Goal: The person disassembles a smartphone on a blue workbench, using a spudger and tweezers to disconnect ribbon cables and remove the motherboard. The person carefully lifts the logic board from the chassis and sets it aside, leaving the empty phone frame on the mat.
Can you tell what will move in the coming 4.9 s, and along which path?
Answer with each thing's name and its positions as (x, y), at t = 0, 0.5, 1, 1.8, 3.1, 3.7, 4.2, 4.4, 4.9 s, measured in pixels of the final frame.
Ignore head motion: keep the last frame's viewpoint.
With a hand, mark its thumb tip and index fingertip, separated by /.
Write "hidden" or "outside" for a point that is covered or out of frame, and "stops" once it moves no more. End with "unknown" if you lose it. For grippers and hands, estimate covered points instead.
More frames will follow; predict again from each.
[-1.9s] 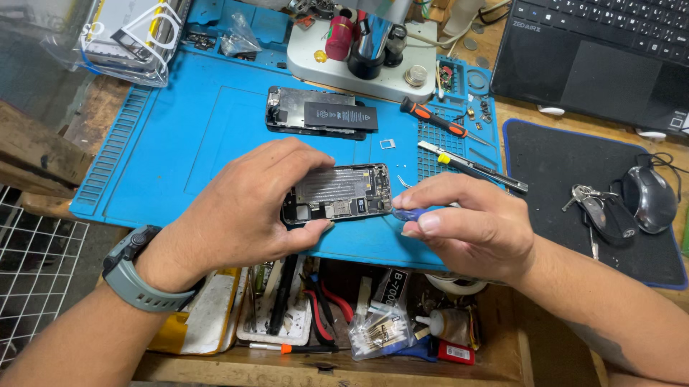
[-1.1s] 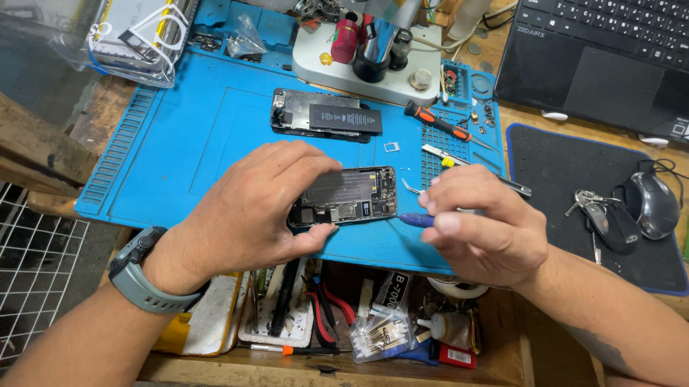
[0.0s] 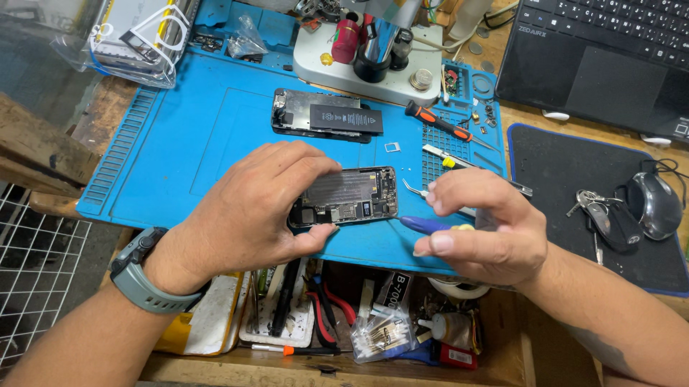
opened smartphone chassis with logic board: (342, 198) (343, 197) (343, 198) (343, 198) (365, 172) (339, 141) (355, 229) stops
blue screwdriver with yellow cap: (431, 226) (427, 218) (424, 215) (422, 211) (487, 189) (492, 180) (470, 193) (456, 203) (443, 206)
left hand: (331, 230)/(332, 169) (329, 229)/(331, 169) (331, 230)/(332, 171) (331, 230)/(332, 171) (322, 210)/(340, 178) (294, 171)/(310, 150) (340, 257)/(345, 200) stops
right hand: (418, 248)/(434, 236) (427, 239)/(444, 219) (425, 224)/(446, 200) (422, 228)/(438, 199) (463, 209)/(555, 168) (470, 199)/(553, 161) (458, 216)/(522, 159) (441, 219)/(485, 166) (429, 220)/(461, 179)

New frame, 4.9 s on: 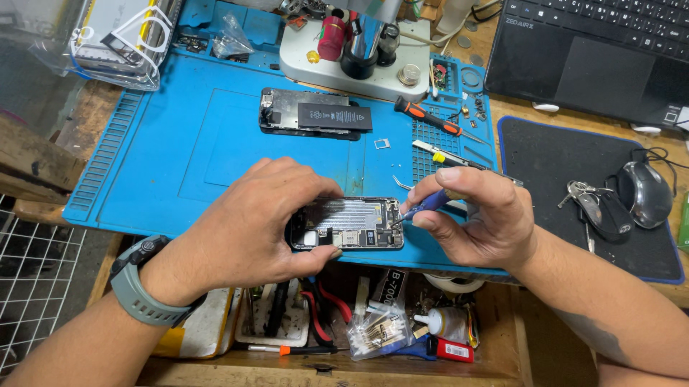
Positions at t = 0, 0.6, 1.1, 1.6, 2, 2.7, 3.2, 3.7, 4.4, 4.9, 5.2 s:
blue screwdriver with yellow cap: (431, 202) (422, 208) (414, 216) (408, 217) (408, 211) (402, 219) (407, 215) (413, 220) (418, 207) (419, 203) (422, 199)
right hand: (418, 217)/(447, 174) (409, 219)/(433, 184) (410, 244)/(424, 202) (413, 229)/(414, 207) (410, 226)/(413, 201) (407, 228)/(406, 210) (418, 236)/(419, 207) (402, 245)/(419, 204) (409, 221)/(421, 187) (408, 221)/(424, 175) (417, 215)/(432, 166)

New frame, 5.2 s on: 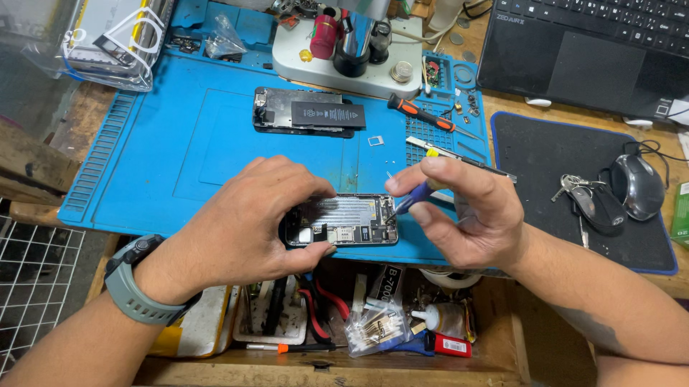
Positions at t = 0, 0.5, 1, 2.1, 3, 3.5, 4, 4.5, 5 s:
blue screwdriver with yellow cap: (417, 195) (414, 194) (413, 200) (414, 218) (391, 225) (395, 159) (381, 191) (400, 169) (422, 165)
right hand: (412, 210)/(425, 161) (412, 212)/(426, 170) (399, 224)/(417, 175) (410, 231)/(394, 217) (398, 238)/(388, 216) (392, 173)/(392, 154) (390, 193)/(350, 175) (396, 180)/(380, 159) (429, 200)/(452, 179)

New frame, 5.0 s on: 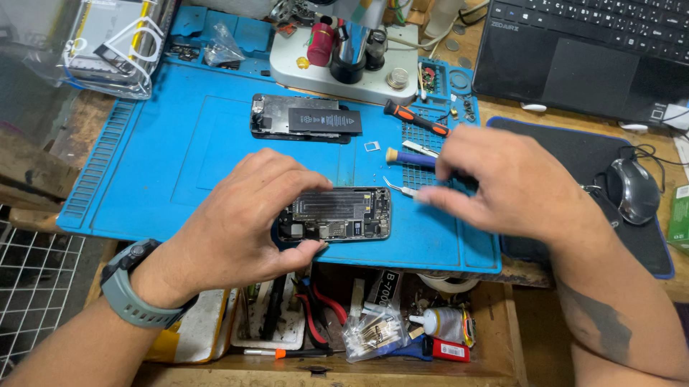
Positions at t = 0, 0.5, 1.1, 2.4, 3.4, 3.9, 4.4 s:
curved metal tweezers: (410, 192) (429, 178) (413, 194) (410, 192) (407, 191) (407, 196) (409, 201)
right hand: (426, 200)/(448, 179) (439, 194)/(443, 177) (425, 195)/(430, 179) (416, 195)/(429, 182) (417, 195)/(423, 186) (417, 196)/(424, 189) (419, 199)/(426, 194)

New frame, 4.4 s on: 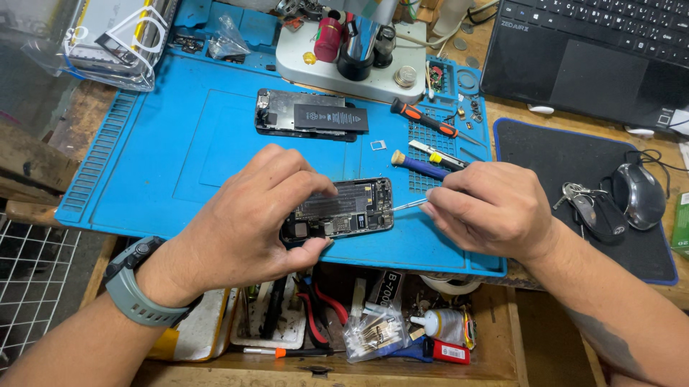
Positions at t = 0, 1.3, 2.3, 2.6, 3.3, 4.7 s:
right hand: (427, 202)/(435, 197) (426, 210)/(434, 200) (431, 201)/(442, 192) (428, 199)/(439, 192) (428, 197)/(439, 191) (431, 192)/(434, 182)

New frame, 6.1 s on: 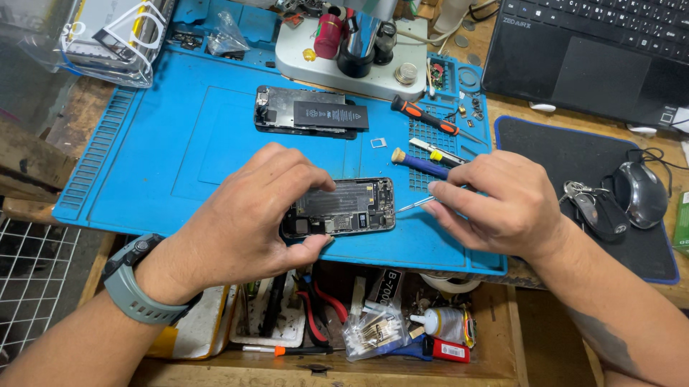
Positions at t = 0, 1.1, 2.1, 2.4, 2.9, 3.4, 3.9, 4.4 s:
opened smartphone chassis with logic board: (338, 209) (340, 209) (352, 184) (348, 168) (317, 165) (360, 221) (349, 221) (349, 217)
curved metal tweezers: (424, 201) (429, 197) (378, 207) (380, 210) (426, 133) (422, 118) (457, 130) (501, 134)
left hand: (323, 241)/(325, 189) (310, 245)/(308, 151) (316, 207)/(293, 120) (348, 203)/(363, 180) (300, 146)/(321, 126) (370, 217)/(369, 185) (346, 251)/(340, 191) (346, 247)/(346, 193)
right hand: (428, 202)/(437, 192) (434, 199)/(441, 182) (369, 223)/(371, 181) (355, 223)/(375, 174) (404, 178)/(417, 123) (428, 137)/(426, 116) (467, 145)/(468, 117) (487, 142)/(486, 102)

